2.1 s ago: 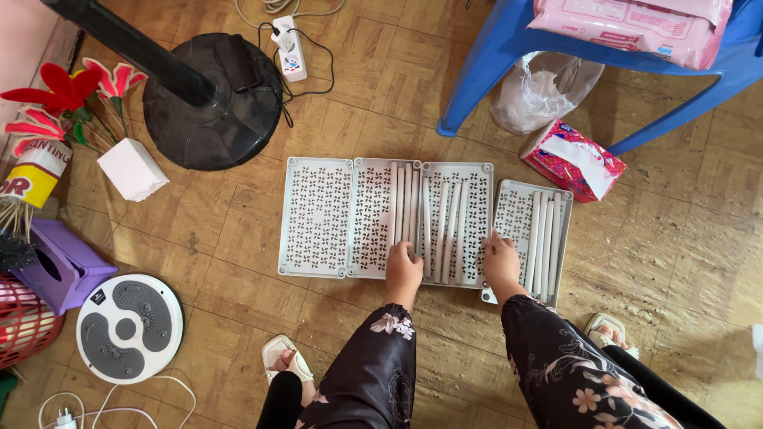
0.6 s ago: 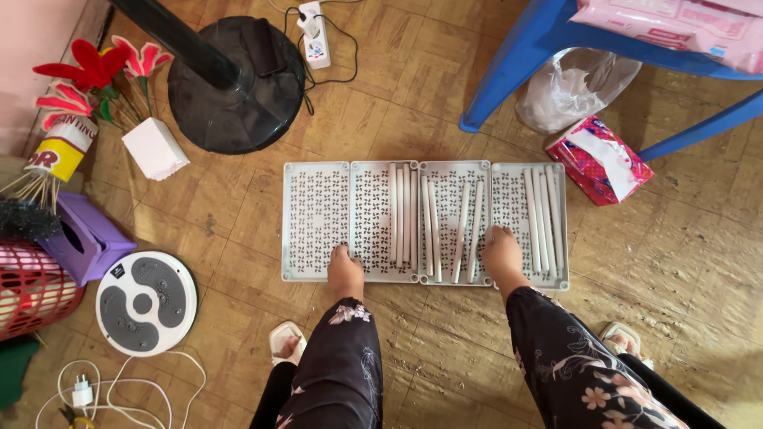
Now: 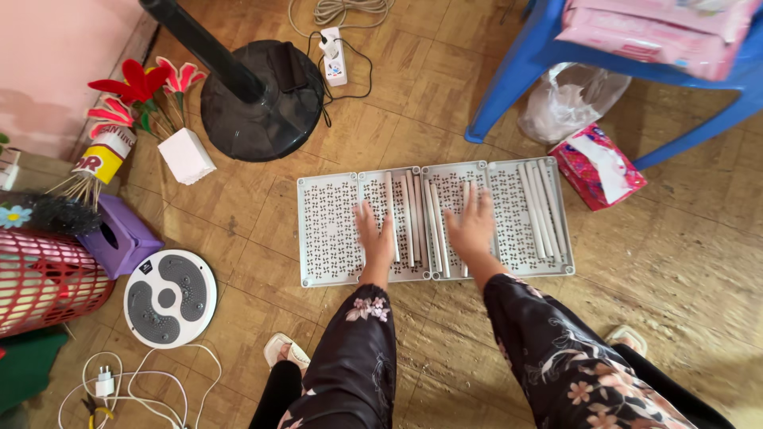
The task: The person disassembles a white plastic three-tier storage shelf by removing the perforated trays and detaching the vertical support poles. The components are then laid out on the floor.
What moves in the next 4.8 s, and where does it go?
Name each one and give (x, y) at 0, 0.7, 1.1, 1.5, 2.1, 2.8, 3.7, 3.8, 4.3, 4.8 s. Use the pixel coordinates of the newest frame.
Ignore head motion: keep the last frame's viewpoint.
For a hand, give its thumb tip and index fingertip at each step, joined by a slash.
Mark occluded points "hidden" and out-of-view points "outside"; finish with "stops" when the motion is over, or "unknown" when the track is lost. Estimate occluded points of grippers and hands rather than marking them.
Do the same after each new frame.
white perforated tray with poles: (458, 220) (458, 220) (458, 220) (458, 220) (458, 220) (455, 217) (460, 211) (478, 209) (524, 213) (530, 216)
left hand: (388, 214)/(364, 204) (463, 329)/(458, 278) (361, 313)/(330, 288) (374, 312)/(342, 285) (399, 257)/(390, 243) (436, 264)/(435, 279) (450, 264)/(448, 274) (462, 261)/(461, 271) (492, 273)/(486, 261) (375, 267)/(360, 263)
right hand: (444, 209)/(476, 182) (420, 279)/(405, 261) (459, 298)/(478, 249) (473, 293)/(502, 251) (464, 252)/(471, 237) (489, 268)/(503, 265) (498, 254)/(509, 254) (512, 252)/(526, 251) (553, 261)/(562, 261) (451, 244)/(457, 234)

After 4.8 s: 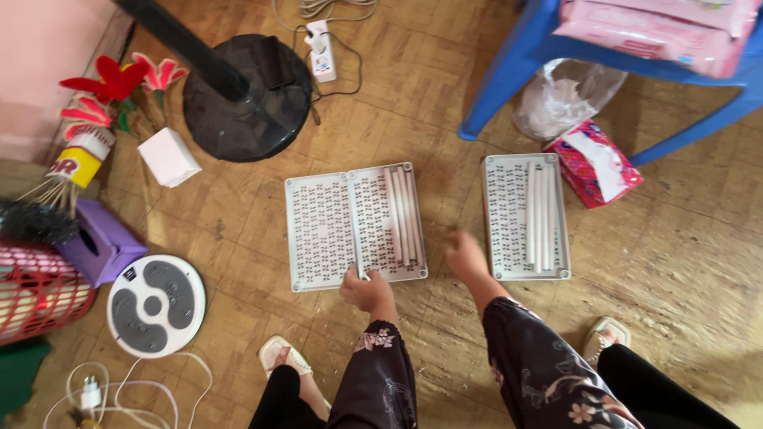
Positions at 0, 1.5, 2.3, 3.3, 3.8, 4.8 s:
empty white perforated tray: (322, 231) (322, 231) (322, 231) (319, 229) (325, 235) (486, 327)
white perforated tray with poles: (387, 223) (414, 215) (530, 209) (539, 239) stops
white tissue sheet: (600, 163) (600, 163) (600, 163) (600, 163) (582, 164) (508, 181)
left hand: (368, 270)/(352, 267) (400, 270)/(390, 269) (496, 272)/(488, 254) (374, 264)/(355, 247) (346, 261)/(341, 261) (439, 361)/(463, 339)
right hand: (446, 245)/(451, 234) (449, 259)/(453, 256) (557, 262)/(569, 257) (586, 195)/(599, 178) (591, 174)/(614, 183) (489, 247)/(491, 176)

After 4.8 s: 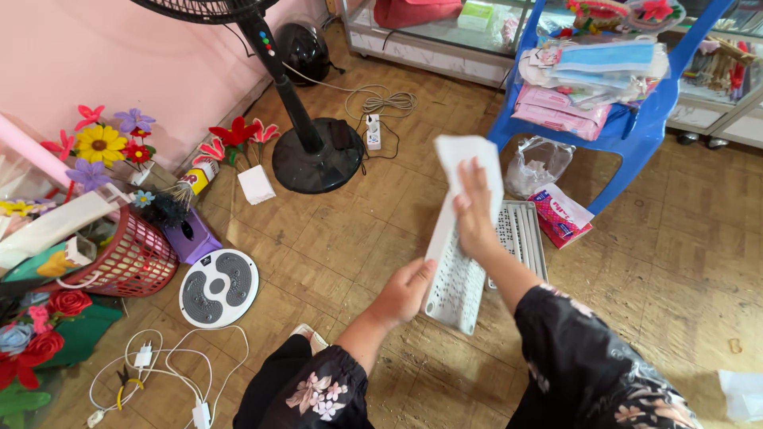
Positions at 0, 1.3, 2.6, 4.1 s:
empty white perforated tray: (459, 256) (465, 213) (384, 221) (379, 243)
white tissue sheet: (470, 169) (426, 196) (480, 215) (547, 255)
left hand: (430, 264)/(446, 268) (425, 265)/(429, 263) (395, 252)/(391, 249) (417, 231)/(415, 226)
right hand: (459, 195)/(462, 166) (441, 242)/(433, 226) (492, 192)/(500, 197) (554, 232)/(555, 229)

